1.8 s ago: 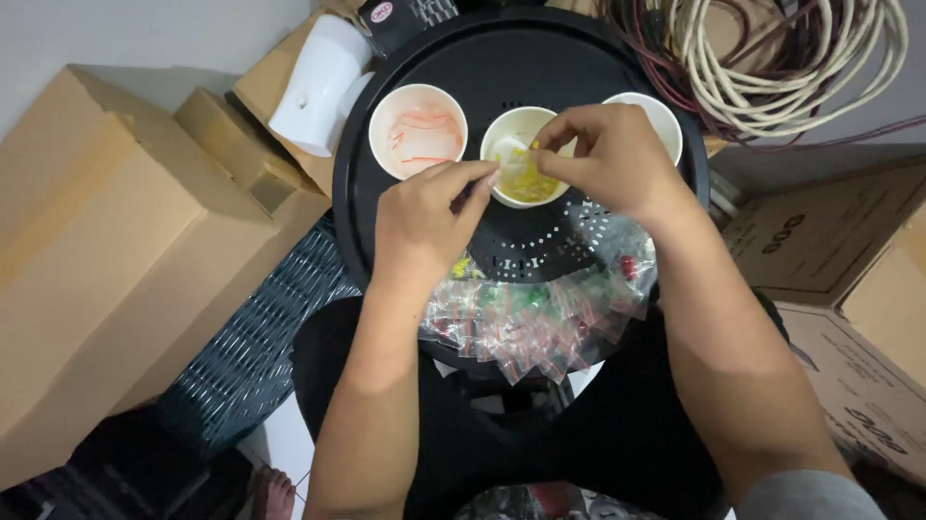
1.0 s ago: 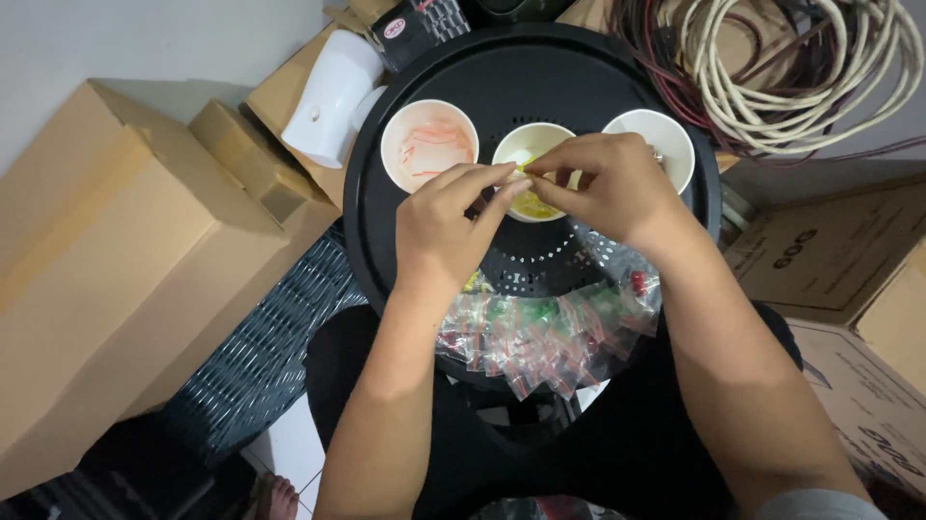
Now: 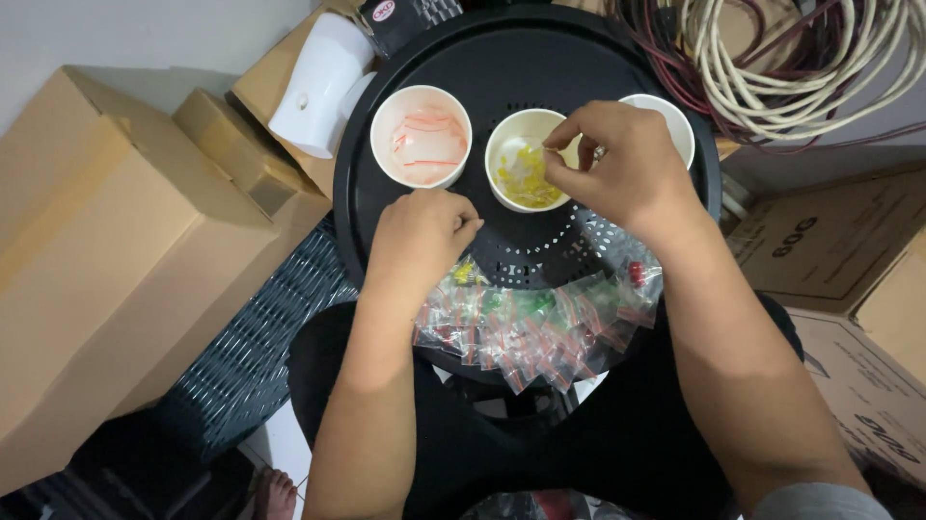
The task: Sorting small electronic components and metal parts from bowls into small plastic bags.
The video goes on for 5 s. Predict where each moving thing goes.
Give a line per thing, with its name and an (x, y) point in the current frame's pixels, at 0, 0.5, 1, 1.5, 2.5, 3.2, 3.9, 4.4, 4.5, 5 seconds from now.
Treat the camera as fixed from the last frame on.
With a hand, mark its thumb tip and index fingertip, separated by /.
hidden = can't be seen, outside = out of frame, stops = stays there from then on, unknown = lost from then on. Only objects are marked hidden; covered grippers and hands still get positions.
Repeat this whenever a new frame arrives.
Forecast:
small yellow LED: hidden hidden hidden (498, 164) hidden hidden hidden (474, 221) stops
left hand: (469, 223)/(475, 221) (480, 202)/(476, 198) (507, 192)/(498, 181) (500, 176)/(500, 163) (496, 232)/(477, 244) (509, 216)/(494, 214) (499, 179)/(497, 163) (490, 172)/(485, 159) stops
right hand: (552, 158)/(552, 140) (546, 152)/(535, 132) (524, 154)/(522, 152) (521, 160)/(522, 162) (529, 131)/(539, 147) (519, 182)/(516, 173) (537, 165)/(530, 145) (534, 161)/(527, 147) (535, 154)/(528, 139) (539, 143)/(535, 142)

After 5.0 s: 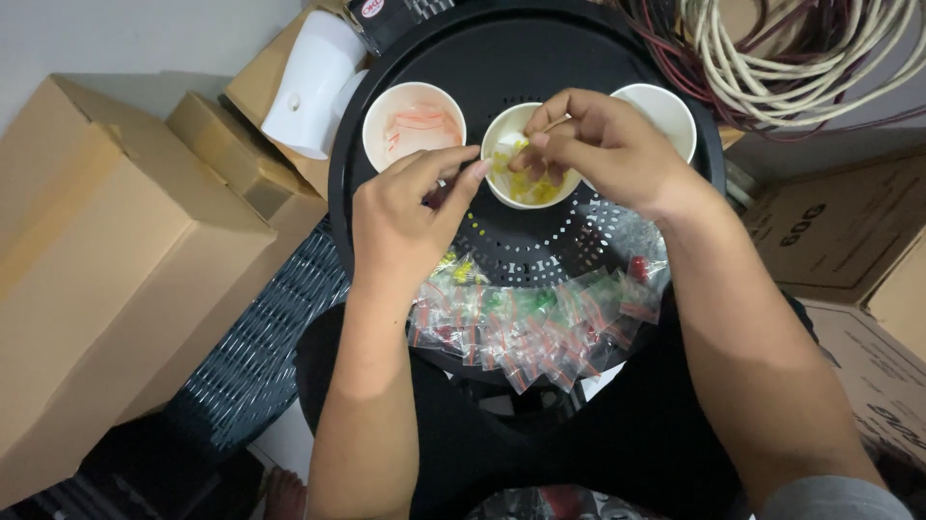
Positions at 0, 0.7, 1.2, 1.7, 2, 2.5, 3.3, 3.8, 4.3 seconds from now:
small yellow LED: hidden (518, 147) (496, 160) (492, 231) hidden hidden hidden (476, 216) (476, 216)
small yellow LED: hidden hidden hidden hidden hidden hidden (510, 152) (483, 141) hidden
left hand: (485, 169)/(477, 157) (494, 173)/(489, 157) (486, 163)/(489, 156) (486, 234)/(495, 233) (467, 240)/(451, 242) (513, 233)/(491, 219) (511, 163)/(510, 149) (479, 151)/(463, 168) (440, 129)/(473, 124)
right hand: (534, 139)/(531, 138) (536, 147)/(503, 113) (524, 166)/(519, 150) (545, 128)/(539, 132) (538, 140)/(536, 145) (527, 170)/(526, 155) (526, 146)/(518, 136) (540, 136)/(545, 118) (545, 113)/(510, 95)

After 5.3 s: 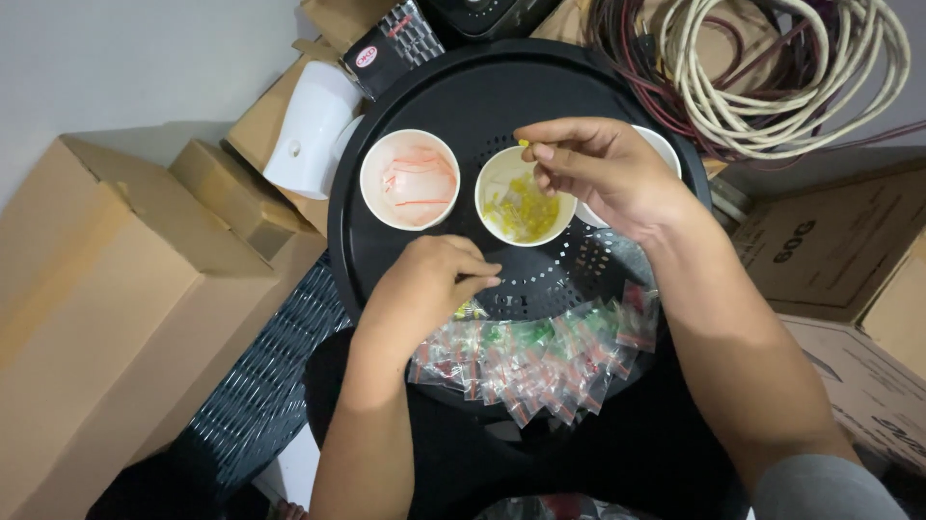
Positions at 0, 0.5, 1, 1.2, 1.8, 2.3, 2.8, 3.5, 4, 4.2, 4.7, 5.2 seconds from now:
small yellow LED: (524, 143) (515, 153) (508, 174) (504, 183) (495, 210) (507, 282) hidden hidden hidden hidden hidden (487, 272)
small yellow LED: hidden hidden hidden hidden hidden hidden hidden hidden hidden hidden (499, 189) (503, 209)
left hand: (494, 279)/(504, 274) (489, 279)/(490, 277) (498, 284)/(499, 273) (526, 272)/(511, 265) (492, 215)/(485, 206) (495, 284)/(497, 291) (487, 288)/(480, 302) (498, 294)/(499, 268) (508, 303)/(499, 277) (518, 302)/(500, 274) (510, 257)/(495, 239) (492, 213)/(495, 209)
right hand: (539, 157)/(524, 137) (537, 165)/(527, 127) (534, 173)/(525, 137) (535, 173)/(528, 134) (513, 217)/(498, 177) (526, 160)/(517, 148) (524, 166)/(515, 153) (519, 169)/(511, 156) (504, 219)/(494, 205) (521, 212)/(510, 205) (518, 197)/(505, 188) (511, 199)/(499, 175)

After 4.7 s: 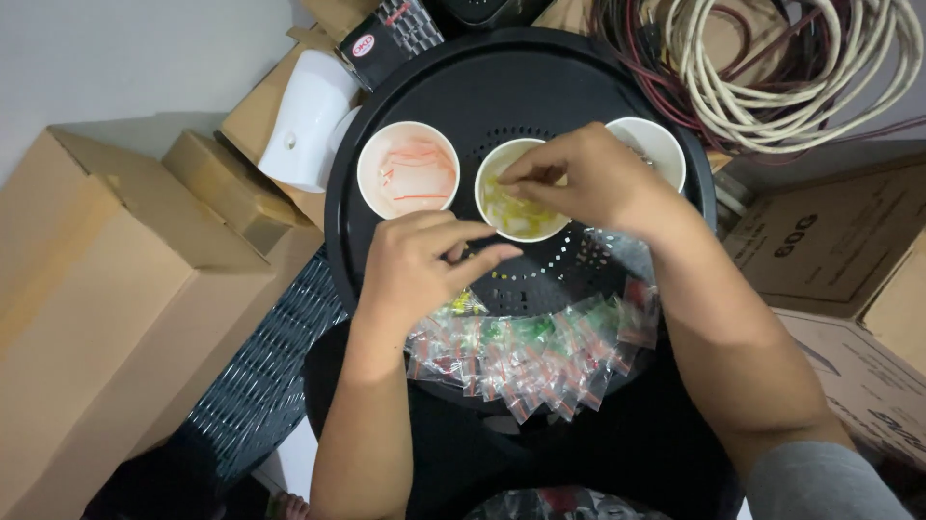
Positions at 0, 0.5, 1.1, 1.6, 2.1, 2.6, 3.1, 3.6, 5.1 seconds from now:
small yellow LED: (501, 183) (505, 204) (513, 277) (504, 275) (496, 273) stops
small yellow LED: hidden hidden hidden hidden (512, 210) (504, 207) (527, 275) (523, 279) hidden
left hand: (511, 253)/(496, 235) (493, 208)/(496, 204) (504, 281)/(501, 281) (503, 279)/(494, 291) (502, 216)/(500, 213) (494, 215)/(494, 206) (521, 278)/(508, 292) (507, 280)/(497, 291) (528, 296)/(506, 279)
right hand: (520, 191)/(506, 182) (513, 193)/(500, 169) (522, 180)/(516, 157) (520, 181)/(515, 158) (520, 202)/(512, 160) (527, 161)/(519, 144) (542, 136)/(536, 133) (541, 137)/(536, 133) (521, 205)/(508, 190)

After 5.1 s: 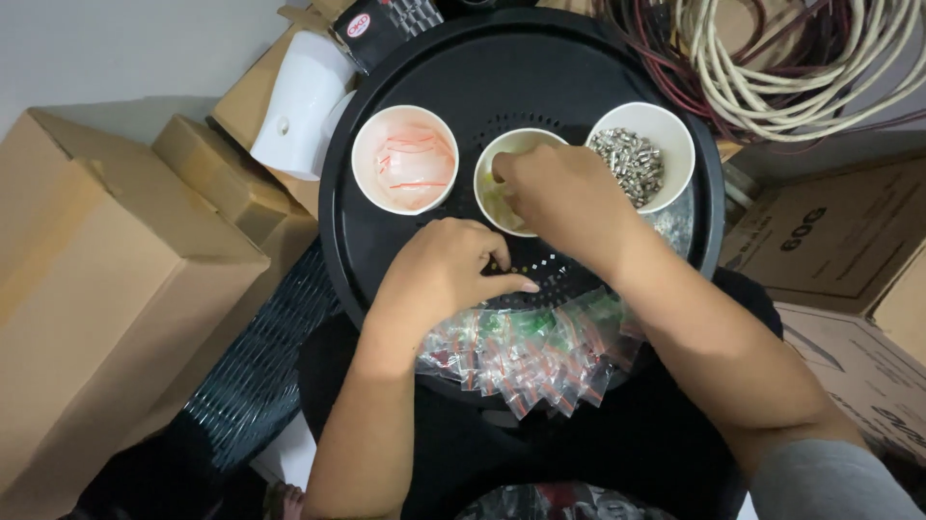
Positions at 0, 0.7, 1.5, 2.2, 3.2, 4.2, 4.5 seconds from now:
small yellow LED: hidden (496, 192) (541, 270) hidden (522, 269) stops
small yellow LED: hidden hidden hidden hidden hidden (499, 194) (531, 267)
left hand: (528, 289)/(506, 271) (496, 210)/(491, 195) (535, 270)/(532, 275) (519, 265)/(504, 288) (511, 231)/(491, 245) (488, 207)/(485, 202) (522, 270)/(519, 274)
right hand: (522, 195)/(509, 180) (523, 193)/(522, 170) (546, 173)/(537, 143) (540, 173)/(522, 141) (510, 197)/(502, 191) (518, 179)/(512, 140) (527, 148)/(531, 121)

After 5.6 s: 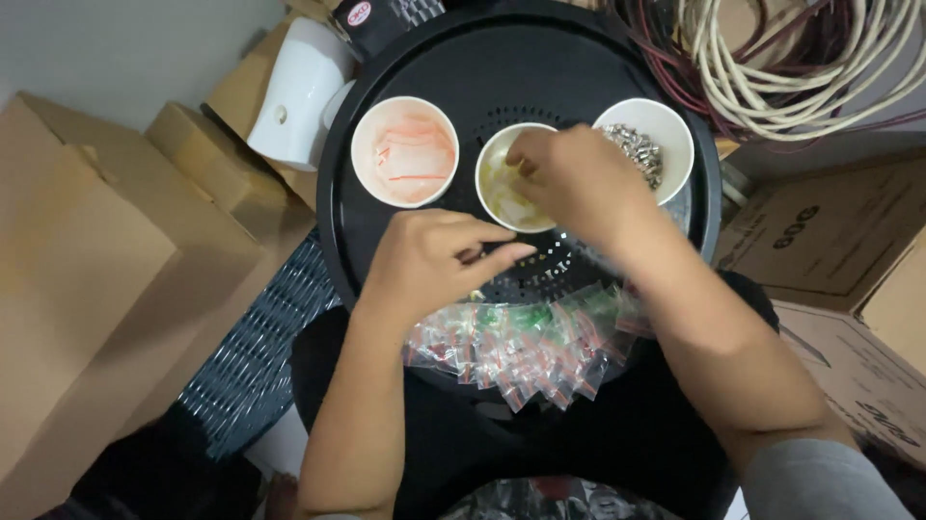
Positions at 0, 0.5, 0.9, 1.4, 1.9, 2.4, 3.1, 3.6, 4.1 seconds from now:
small yellow LED: hidden hidden (506, 183) (524, 208) (533, 205) (525, 174) hidden hidden (529, 258)
left hand: (523, 252)/(515, 240) (493, 224)/(485, 222) (488, 206)/(480, 187) (507, 218)/(507, 213) (514, 217)/(514, 209) (473, 185)/(468, 178) (447, 178)/(444, 173) (417, 151)/(415, 150) (404, 153)/(391, 141)
right hand: (523, 178)/(516, 161) (506, 181)/(484, 154) (524, 193)/(510, 153) (542, 214)/(526, 161) (551, 212)/(540, 157) (527, 175)/(525, 140) (539, 283)/(538, 284) (563, 254)/(575, 270) (561, 250)/(556, 242)

